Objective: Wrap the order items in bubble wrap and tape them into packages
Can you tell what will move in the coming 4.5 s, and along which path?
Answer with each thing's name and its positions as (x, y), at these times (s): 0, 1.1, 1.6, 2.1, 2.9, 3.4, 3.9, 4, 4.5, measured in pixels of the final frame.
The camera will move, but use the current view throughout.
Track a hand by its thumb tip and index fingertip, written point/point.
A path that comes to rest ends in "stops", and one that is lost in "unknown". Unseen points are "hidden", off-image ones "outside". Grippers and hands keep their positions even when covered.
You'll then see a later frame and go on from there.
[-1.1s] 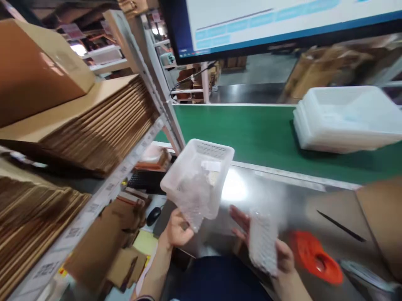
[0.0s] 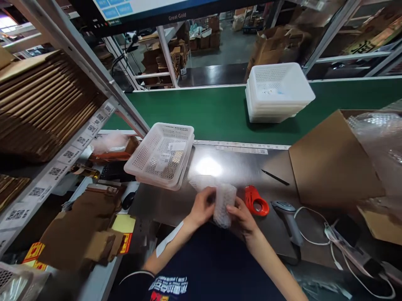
bubble wrap sheet: (217, 199) (221, 181) (234, 180) (232, 181) (224, 171) (226, 175) (231, 169) (234, 173) (230, 177)
small clear-packaged item: (224, 206) (228, 189) (231, 189) (229, 186) (224, 175) (233, 176) hidden hidden hidden
left hand: (219, 199)/(218, 196) (229, 195)/(229, 196) (222, 193)/(220, 185) (225, 194)/(224, 182) (223, 178)/(222, 163) (209, 165)/(205, 158) (222, 171)/(226, 170) (223, 175)/(225, 170) (218, 181)/(217, 169)
right hand: (229, 206)/(221, 199) (223, 192)/(224, 189) unknown

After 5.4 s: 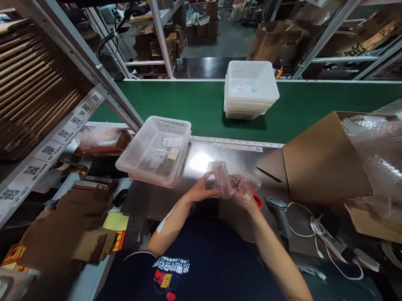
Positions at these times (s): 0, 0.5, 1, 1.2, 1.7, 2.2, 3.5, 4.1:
bubble wrap sheet: (232, 183) (228, 189) (234, 187) (225, 164) (231, 171) (223, 191) (208, 202) hidden
small clear-packaged item: (218, 178) (207, 181) (212, 187) (212, 176) hidden hidden (208, 202) hidden
left hand: (219, 191)/(216, 174) (203, 168)/(211, 170) (211, 171)/(213, 171) (208, 166)/(206, 160) (213, 191)/(213, 170) unknown
right hand: (226, 184)/(229, 183) (230, 188)/(222, 186) (263, 190)/(254, 184) (241, 188)/(241, 179) (229, 189)/(231, 186) (234, 189)/(229, 188) (218, 207)/(219, 207) (214, 211)/(211, 215)

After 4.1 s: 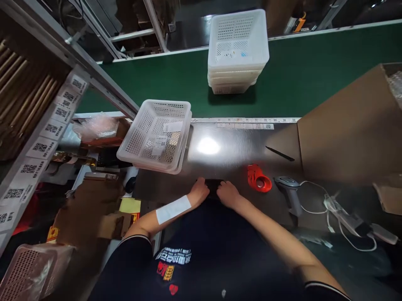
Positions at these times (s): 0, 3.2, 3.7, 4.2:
orange tape dispenser: (259, 179) hidden (229, 196) (228, 195)
left hand: (203, 191)/(204, 197) (210, 182)/(210, 187) (209, 183)/(210, 185) (207, 185)/(215, 180)

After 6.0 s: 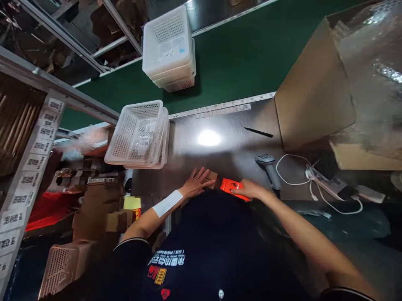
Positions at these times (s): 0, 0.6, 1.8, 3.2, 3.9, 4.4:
orange tape dispenser: (235, 189) (239, 166) hidden (217, 168) stops
small brown cardboard box: (212, 180) (206, 176) (205, 167) stops
white shipping label: hidden hidden (147, 140) (213, 190) (211, 202) (206, 193)
left hand: (203, 191)/(215, 181) (222, 183)/(226, 187) (143, 131)/(141, 133) (199, 182)/(196, 182) (198, 194)/(195, 192) (196, 192)/(197, 193)
right hand: (231, 191)/(242, 194) (234, 172)/(246, 174) unknown

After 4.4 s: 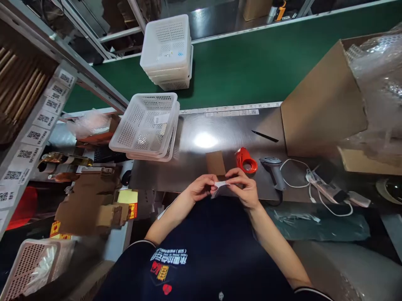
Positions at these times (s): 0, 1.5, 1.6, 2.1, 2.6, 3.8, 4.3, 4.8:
white shipping label: (222, 187) (215, 164) (215, 164) (215, 164) (215, 164) (214, 160) (217, 161) (219, 161)
white label backing paper: hidden (205, 188) (205, 187) (205, 186) hidden (214, 177) (333, 228) hidden
left hand: (216, 184)/(214, 185) (211, 175)/(210, 179) (211, 175)/(210, 179) (210, 175)/(211, 179) (211, 175)/(210, 181) (203, 156)/(219, 164) (230, 169)/(222, 151) (228, 169)/(218, 151)
right hand: (228, 183)/(226, 183) (218, 152)/(219, 154) (218, 152)/(219, 155) (219, 152)/(218, 154) (219, 152)/(219, 151) (221, 172)/(218, 165) (334, 220)/(337, 216) (323, 203)/(329, 196)

